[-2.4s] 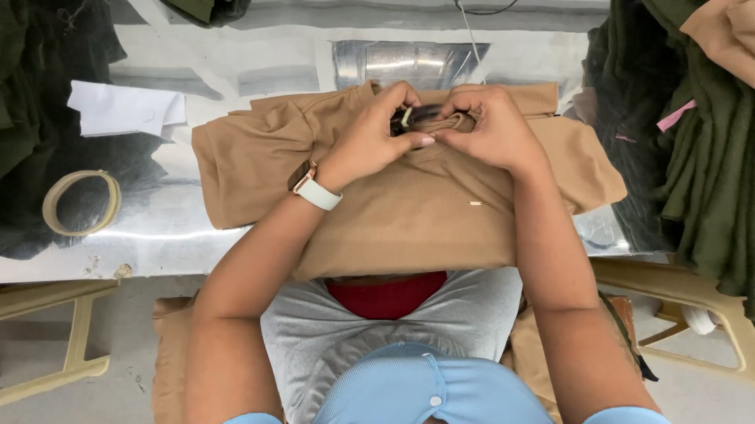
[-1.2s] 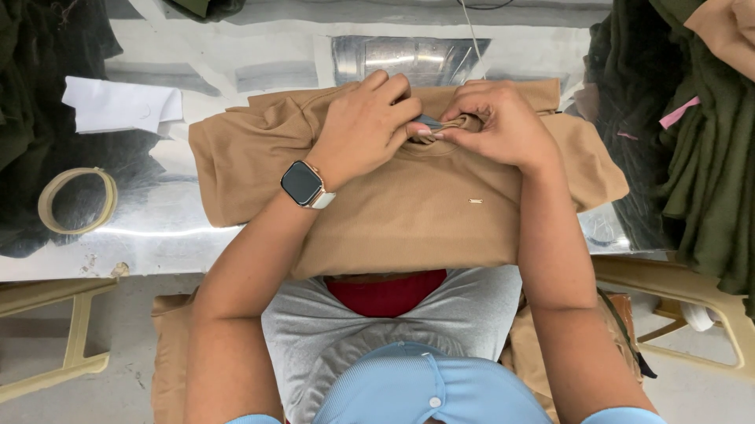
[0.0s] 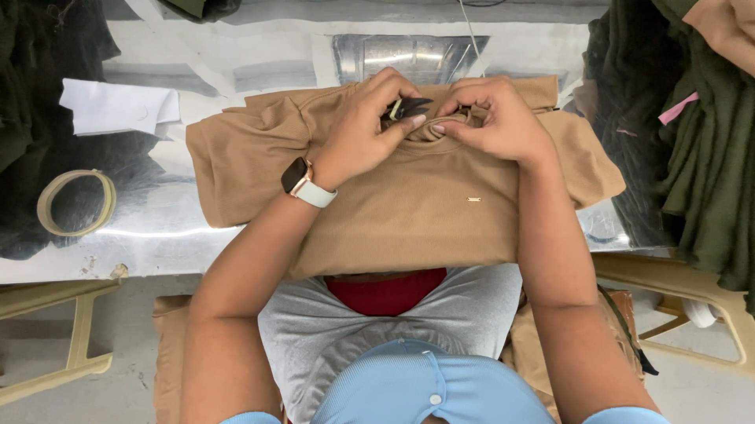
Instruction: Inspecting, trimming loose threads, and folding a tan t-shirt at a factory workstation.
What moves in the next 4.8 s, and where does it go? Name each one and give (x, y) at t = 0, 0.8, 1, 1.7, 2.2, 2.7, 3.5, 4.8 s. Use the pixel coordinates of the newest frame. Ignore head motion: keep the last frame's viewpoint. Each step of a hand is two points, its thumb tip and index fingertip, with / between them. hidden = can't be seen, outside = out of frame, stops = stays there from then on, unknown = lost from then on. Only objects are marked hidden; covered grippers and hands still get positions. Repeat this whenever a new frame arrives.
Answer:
black thread snips: (403, 108) (415, 129) (376, 95) (411, 123) (409, 116) (406, 115) (414, 136) (402, 107)
left hand: (423, 115)/(416, 104) (401, 117)/(409, 118) (361, 99)/(381, 90) (415, 127)/(404, 114) (426, 137)/(414, 120) (429, 150)/(417, 118) (395, 125)/(410, 129) (423, 124)/(408, 117)
right hand: (432, 127)/(434, 126) (433, 130)/(433, 133) (433, 130)/(435, 132) (434, 132)/(431, 132) (431, 138)/(435, 130) (431, 141)/(435, 131) (433, 137)/(430, 132) (454, 131)/(444, 108)

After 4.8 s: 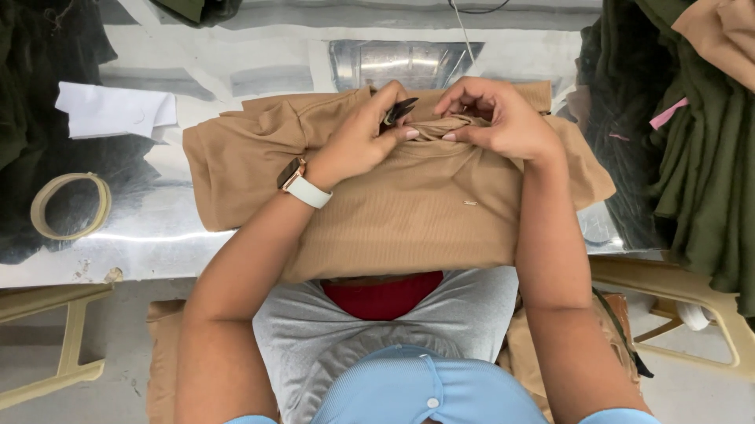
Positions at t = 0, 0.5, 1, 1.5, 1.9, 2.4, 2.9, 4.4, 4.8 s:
black thread snips: (398, 112) (394, 113) (397, 115) (409, 122) (411, 122) (384, 100) (412, 127) (408, 116) (396, 105)
left hand: (418, 129)/(403, 122) (412, 135)/(398, 118) (421, 133)/(397, 122) (419, 128)/(391, 122) (421, 130)/(391, 123) (399, 111)/(392, 104) (415, 132)/(393, 124) (416, 128)/(399, 115) (427, 133)/(405, 117)
right hand: (449, 136)/(439, 113) (443, 141)/(442, 114) (433, 133)/(426, 118) (433, 130)/(433, 128) (433, 131)/(432, 129) (430, 133)/(428, 132) (428, 142)/(427, 141) (428, 143)/(426, 141) (438, 141)/(442, 109)

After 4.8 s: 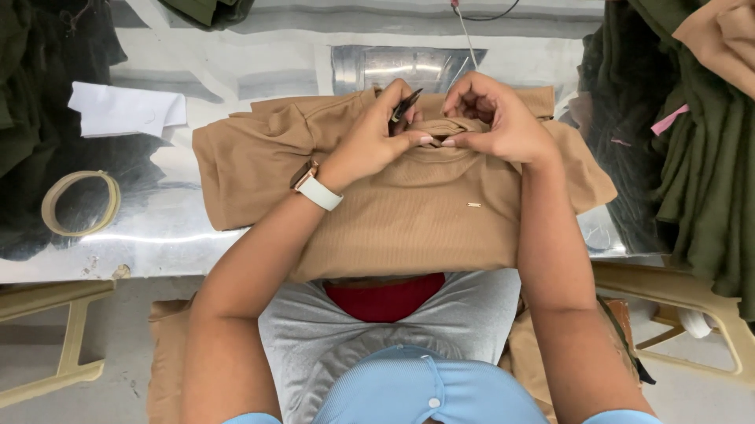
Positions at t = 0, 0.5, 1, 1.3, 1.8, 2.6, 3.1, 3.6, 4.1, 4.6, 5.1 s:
tan t-shirt: (408, 198) (409, 194) (398, 192) (401, 196) (412, 196) (442, 195) (365, 234) (381, 218) (386, 217) (391, 206) (403, 210)
black thread snips: (402, 107) (363, 68) (352, 73) (342, 90) (375, 93) (401, 176) (261, 93) (263, 93) (304, 91) (307, 89) (305, 112)
left hand: (432, 135)/(411, 118) (400, 91)/(357, 82) (348, 113)/(344, 88) (343, 121)/(351, 98) (388, 118)/(379, 77) (408, 146)/(425, 127) (311, 77)/(286, 87) (302, 81)/(282, 88) (297, 83)/(299, 83) (295, 70)/(299, 77) (285, 95)/(278, 107)
right hand: (444, 142)/(448, 112) (451, 114)/(455, 102) (382, 112)/(384, 117) (407, 95)/(404, 107) (389, 104)/(406, 83) (356, 109)/(349, 108) (374, 171)/(362, 150) (402, 157)/(431, 123) (452, 164)/(476, 135) (473, 165)/(491, 135) (564, 233)/(578, 196)

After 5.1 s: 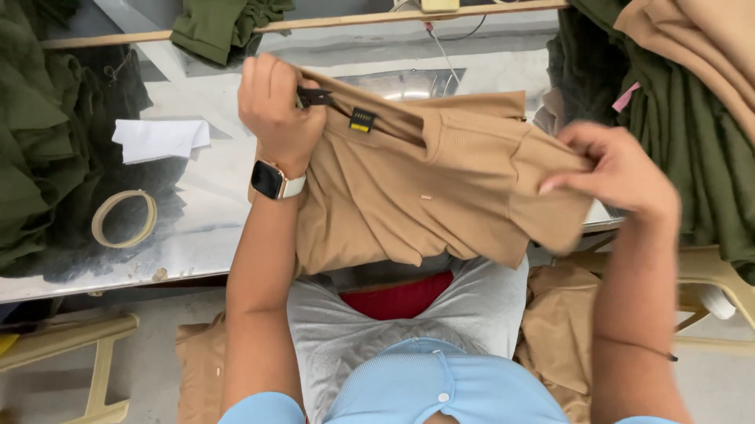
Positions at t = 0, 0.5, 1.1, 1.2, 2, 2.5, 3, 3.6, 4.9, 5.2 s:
tan t-shirt: (399, 183) (417, 179) (390, 176) (401, 182) (412, 191) (402, 192) (395, 185) stops
black thread snips: (310, 97) (310, 70) (263, 116) stops
left hand: (293, 94)/(288, 101) (314, 76)/(298, 68) (522, 165)/(505, 123) (554, 197)/(522, 123) (405, 183)/(373, 133) (376, 193)/(372, 193) (435, 213)/(432, 206) (437, 227)/(439, 229) (447, 231)/(448, 237) (452, 228)/(443, 232)
right hand: (544, 191)/(551, 158) (590, 118)/(611, 110) (581, 133)/(607, 108) (595, 127)/(615, 107) (482, 178)/(465, 150) (464, 188)/(467, 169) (476, 171)/(474, 173) (487, 177)/(478, 175) (504, 170)/(496, 165) (505, 170)/(496, 159)

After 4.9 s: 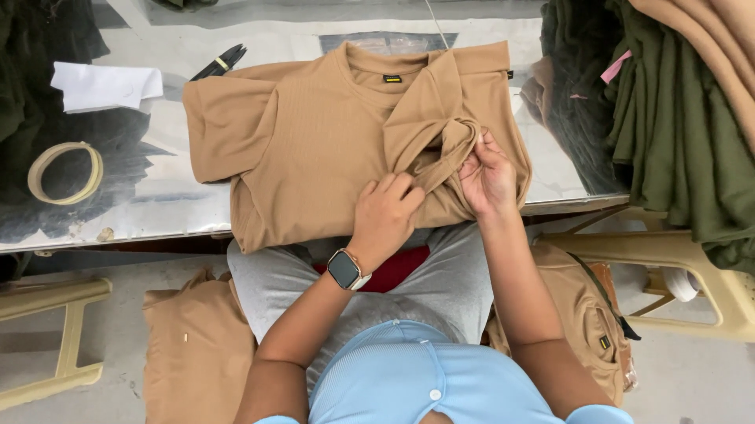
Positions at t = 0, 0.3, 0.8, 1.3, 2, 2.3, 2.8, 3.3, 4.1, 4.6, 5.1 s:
tan t-shirt: (363, 144) (362, 143) (362, 144) (364, 141) (355, 145) (369, 151) (363, 146) (368, 143) (376, 126) (389, 122) (382, 124)
left hand: (415, 197)/(416, 204) (419, 195)/(410, 198) (430, 176)/(401, 159) (428, 157)/(416, 149) (394, 153)/(394, 133) (378, 168)/(383, 144) (221, 88)/(199, 73) (142, 59)/(119, 47) (264, 36)/outside (352, 63)/(354, 65) (345, 64)/(352, 71)
right hand: (483, 140)/(476, 134) (484, 140)/(476, 128) (484, 140)/(477, 124) (485, 143)/(483, 144) (492, 138)/(483, 133) (533, 139)/(537, 132) (489, 110)/(460, 85) (271, 125)/(284, 115) (322, 45)/(320, 32) (371, 193)/(354, 197) (351, 239)/(357, 201)

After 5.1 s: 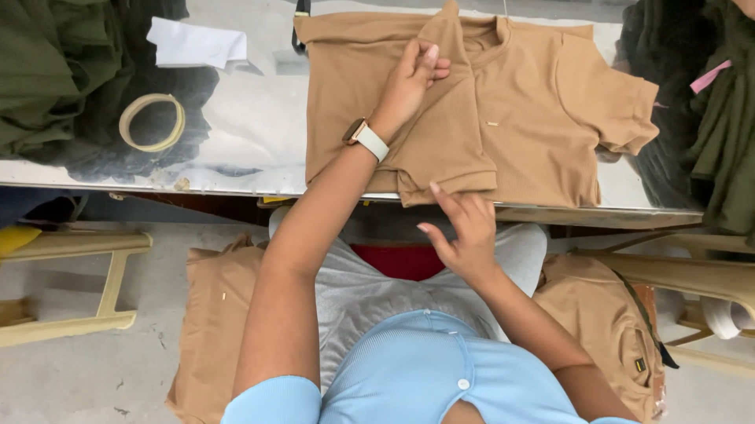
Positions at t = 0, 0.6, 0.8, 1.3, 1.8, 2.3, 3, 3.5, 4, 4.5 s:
black thread snips: (301, 13) (301, 13) (301, 13) (301, 13) (301, 13) (316, 11) (443, 104) (465, 152) stops
left hand: (435, 50)/(436, 58) (436, 46)/(437, 55) (441, 65)/(446, 55) (425, 134)/(429, 140) (476, 162)/(452, 168) outside (447, 118)/(424, 99) (446, 151)/(445, 142) (449, 150)/(446, 146) (452, 151)/(442, 151)
right hand: (422, 224)/(434, 188) (445, 163)/(457, 131) (448, 166)/(459, 129) (446, 172)/(458, 132) (443, 164)/(447, 160) (477, 165)/(480, 158) (479, 163)/(478, 157) (474, 162)/(475, 159) (477, 163)/(475, 162) (480, 164)/(478, 165)

